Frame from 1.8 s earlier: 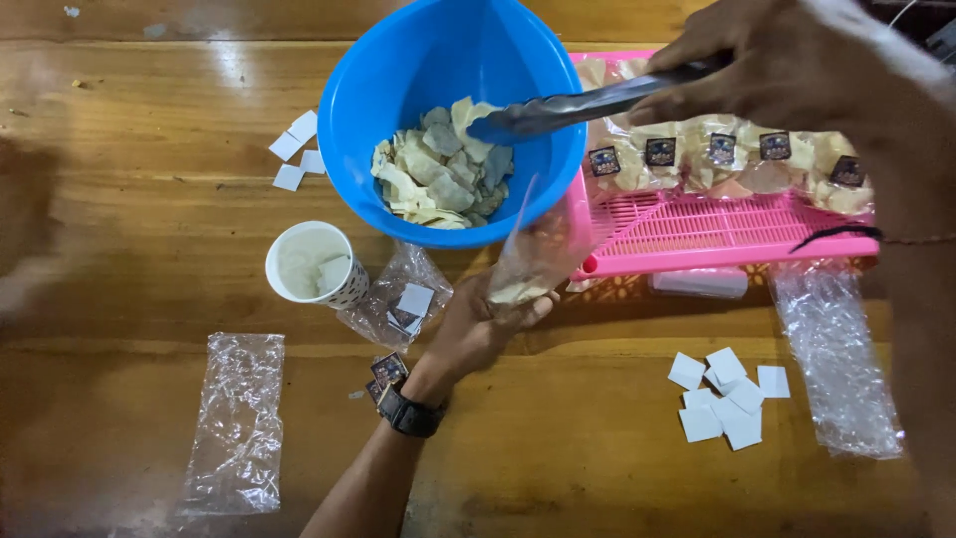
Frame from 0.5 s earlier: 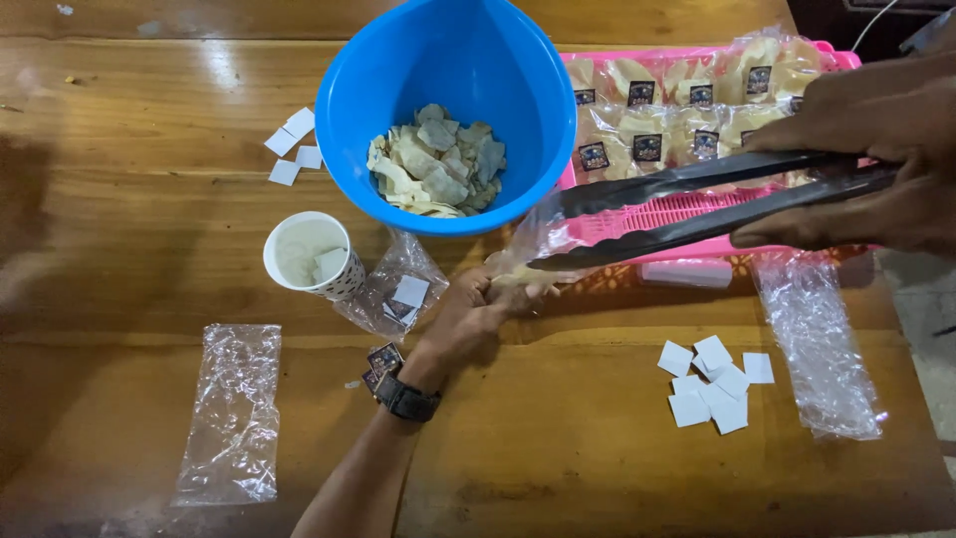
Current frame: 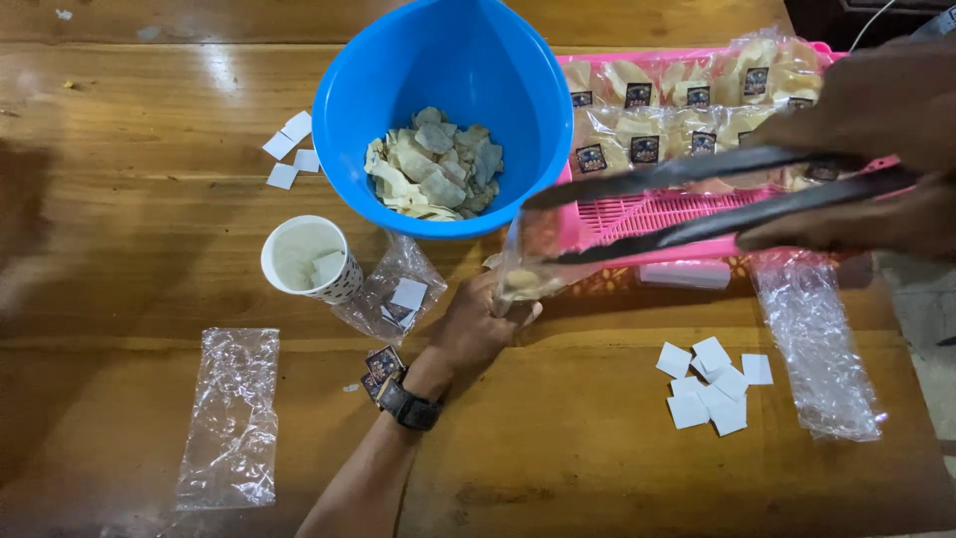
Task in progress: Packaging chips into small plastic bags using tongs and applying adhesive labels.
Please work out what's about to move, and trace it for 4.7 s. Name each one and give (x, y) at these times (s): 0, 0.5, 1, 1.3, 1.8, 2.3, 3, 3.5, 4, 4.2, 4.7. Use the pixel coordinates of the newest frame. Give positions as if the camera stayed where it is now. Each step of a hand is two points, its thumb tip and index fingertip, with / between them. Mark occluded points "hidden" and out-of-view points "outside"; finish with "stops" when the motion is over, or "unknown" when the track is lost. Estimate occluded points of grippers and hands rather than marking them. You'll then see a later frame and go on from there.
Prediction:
metal tongs: (717, 202) (530, 126) (505, 154) (510, 149) (507, 153) (512, 154) (575, 86) (499, 133) (527, 127) (518, 152) (503, 164)
clump of large pale chips: hidden hidden hidden hidden hidden (437, 189) (460, 127) (464, 178) hidden hidden hidden
right hand: (743, 247)/(767, 199) (550, 149)/(604, 112) (529, 161)/(545, 118) (541, 152)/(557, 126) (539, 156)/(553, 124) (546, 158)/(561, 125) (626, 104)/(626, 78) (530, 142)/(548, 111) (552, 135)/(591, 129) (539, 163)/(570, 125) (530, 168)/(536, 119)

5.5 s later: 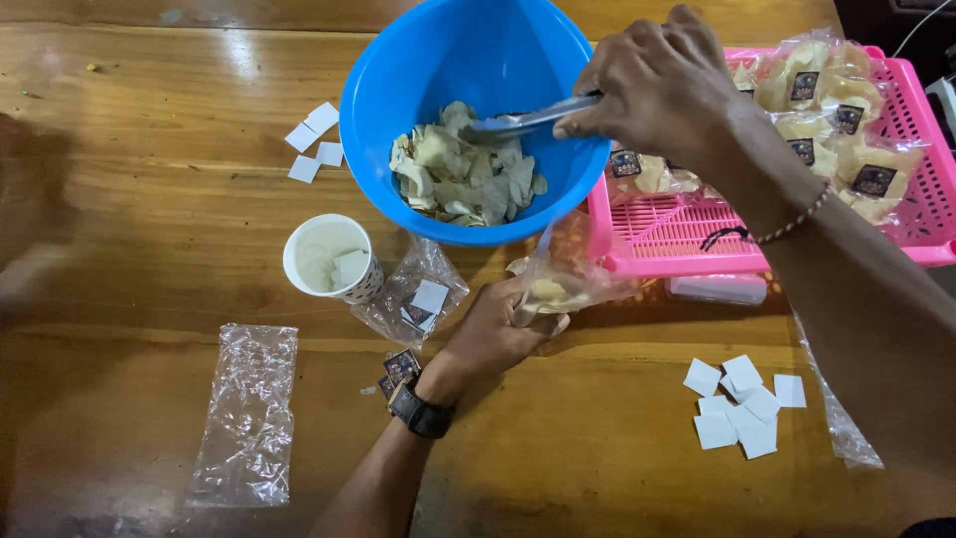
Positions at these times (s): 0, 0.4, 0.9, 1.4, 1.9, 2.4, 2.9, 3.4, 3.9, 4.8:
metal tongs: (535, 118) (534, 110) (528, 117) (526, 122) (521, 127) (530, 104) (530, 118) (521, 117) (525, 115) (658, 91)
clear plastic bag with chips: (568, 275) (567, 275) (567, 275) (567, 275) (565, 276) (564, 276) (565, 274) (567, 274) (566, 274) (549, 258)
bunch of round pale chips: hidden hidden hidden hidden hidden hidden hidden hidden (482, 121) (536, 83)
left hand: (572, 320)/(588, 292) (570, 322)/(587, 292) (571, 321)/(587, 290) (569, 318)/(586, 291) (571, 318)/(586, 293) (569, 319)/(582, 288) (569, 318)/(579, 288) (567, 316)/(573, 298) (568, 317)/(578, 288) (567, 308)/(575, 271)
right hand: (555, 130)/(590, 90) (551, 126)/(584, 72) (551, 123)/(585, 85) (554, 143)/(570, 77) (539, 125)/(558, 98) (553, 121)/(577, 93) (546, 132)/(561, 100) (531, 124)/(571, 115) (545, 129)/(565, 97) (714, 126)/(703, 105)

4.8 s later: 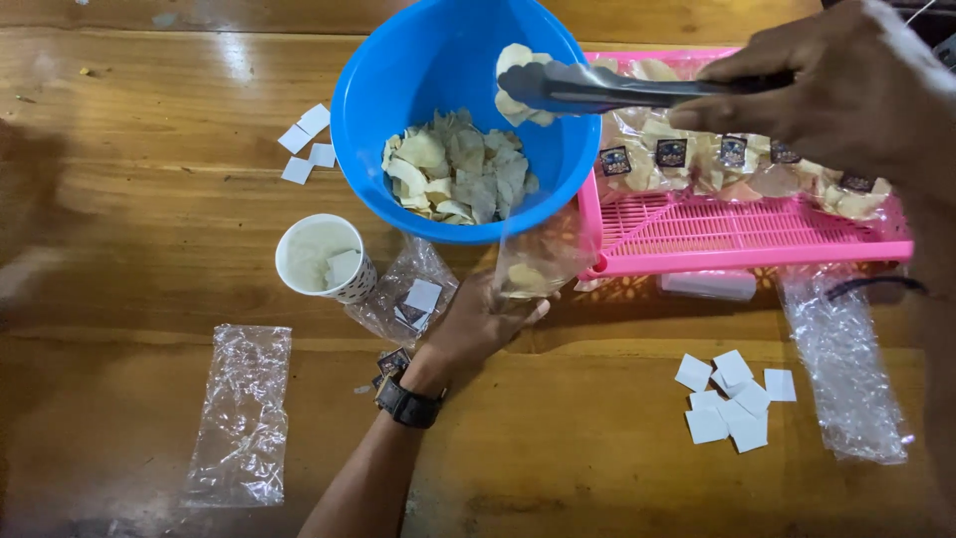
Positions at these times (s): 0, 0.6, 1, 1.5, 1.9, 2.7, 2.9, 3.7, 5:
metal tongs: (642, 90) (735, 181) (681, 250) (656, 278) (674, 263) (648, 267) (676, 258) (571, 93) (539, 141)
clear plastic bag with chips: (538, 257) (539, 261) (550, 282) (564, 307) (560, 289) (555, 281) (552, 277) (563, 271) (573, 283)
bunch of round pale chips: (521, 84) (555, 193) (543, 282) (545, 318) (539, 299) hidden hidden hidden hidden
left hand: (556, 306)/(564, 270) (551, 310)/(555, 282) (563, 325)/(571, 306) (565, 347)/(581, 320) (561, 329)/(569, 271) (554, 317)/(570, 272) (563, 315)/(564, 279) (542, 313)/(556, 277) (564, 322)/(576, 294)
right hand: (697, 124)/(686, 104) (795, 210)/(782, 186) (740, 262)/(722, 229) (738, 296)/(710, 225) (746, 290)/(732, 208) (701, 314)/(750, 287) (735, 305)/(729, 227) (584, 113)/(679, 106) (569, 126)/(634, 114)

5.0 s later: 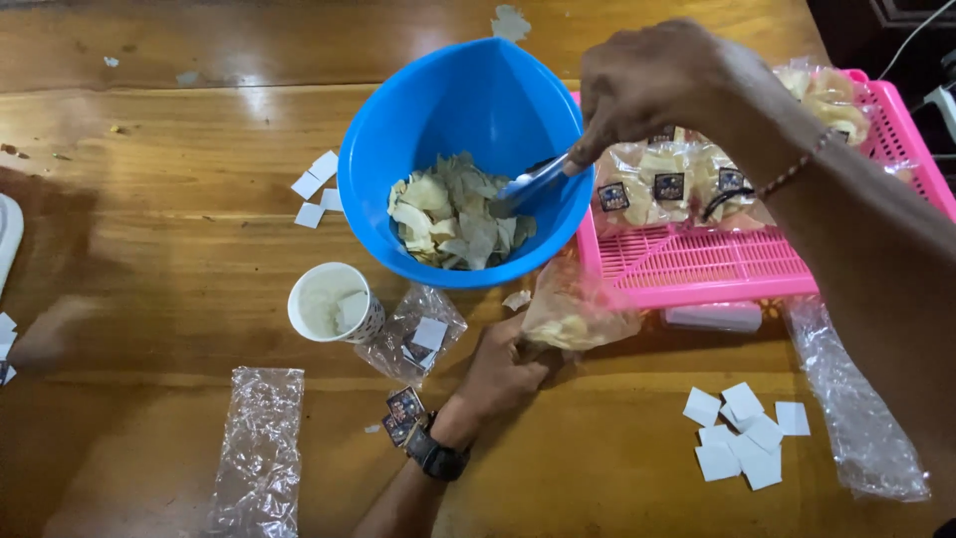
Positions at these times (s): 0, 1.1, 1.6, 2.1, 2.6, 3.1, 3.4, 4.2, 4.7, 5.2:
metal tongs: (538, 179) (534, 181) (567, 141) (594, 143) (715, 165) (695, 241) (684, 227) (605, 156) (507, 171) (493, 171)
clear plastic bag with chips: (575, 314) (558, 298) (536, 285) (532, 283) (530, 280) (535, 290) stops
bunch of jagged pale chips: hidden (478, 201) (479, 161) (486, 155) (538, 162) (530, 299) hidden hidden hidden hidden
left hand: (568, 353)/(579, 325) (553, 348)/(559, 305) (548, 333)/(544, 288) (546, 325)/(548, 296) (547, 327)/(545, 290) (553, 337)/(548, 285) (554, 328)/(558, 306) (543, 323)/(545, 290) (544, 317)/(550, 298) (539, 318)/(546, 291)
right hand: (567, 164)/(628, 153) (566, 177)/(625, 169) (601, 158)/(620, 131) (639, 168)/(646, 140) (759, 207)/(758, 139) (769, 279)/(717, 260) (733, 289)/(728, 185) (637, 199)/(662, 114) (544, 191)/(550, 141) (533, 160)/(524, 143)

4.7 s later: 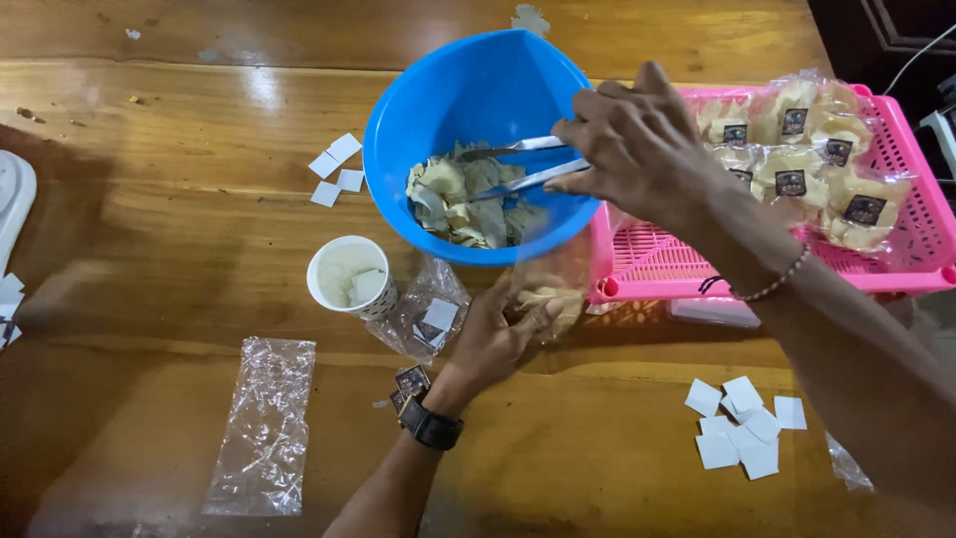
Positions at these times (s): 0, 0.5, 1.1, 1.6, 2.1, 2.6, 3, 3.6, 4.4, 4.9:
metal tongs: (526, 164) (512, 163) (534, 142) (529, 161) (512, 153) (512, 150) (510, 152) (516, 160) (518, 147) (508, 175)
right hand: (560, 185)/(569, 137) (550, 156)/(545, 136) (572, 159)/(563, 144) (566, 199)/(569, 130) (537, 167)/(559, 118) (541, 161)/(555, 115) (538, 162)/(555, 122) (541, 177)/(565, 133) (542, 168)/(574, 132) (534, 188)/(549, 148)

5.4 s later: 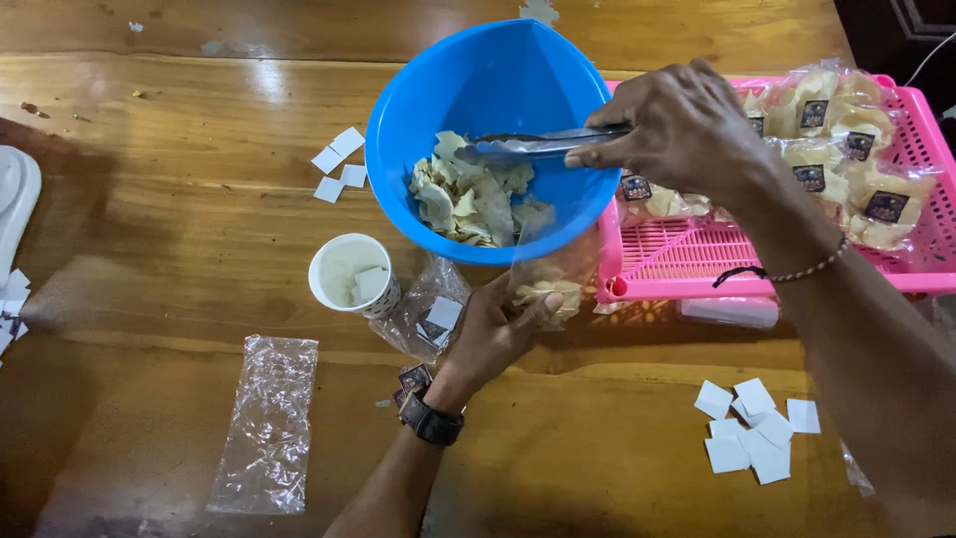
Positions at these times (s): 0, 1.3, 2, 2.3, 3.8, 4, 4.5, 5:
metal tongs: (541, 145) (533, 170) (531, 166) (509, 183) (714, 115) (746, 131) (714, 192) (677, 227)
flat pale chip: hidden hidden hidden hidden (555, 132) (566, 157) (556, 230) hidden
right hand: (578, 162)/(598, 122) (556, 181)/(587, 150) (556, 185)/(579, 153) (538, 197)/(554, 156) (760, 133)/(765, 108) (797, 158)/(781, 124) (787, 216)/(746, 183) (736, 244)/(708, 199)

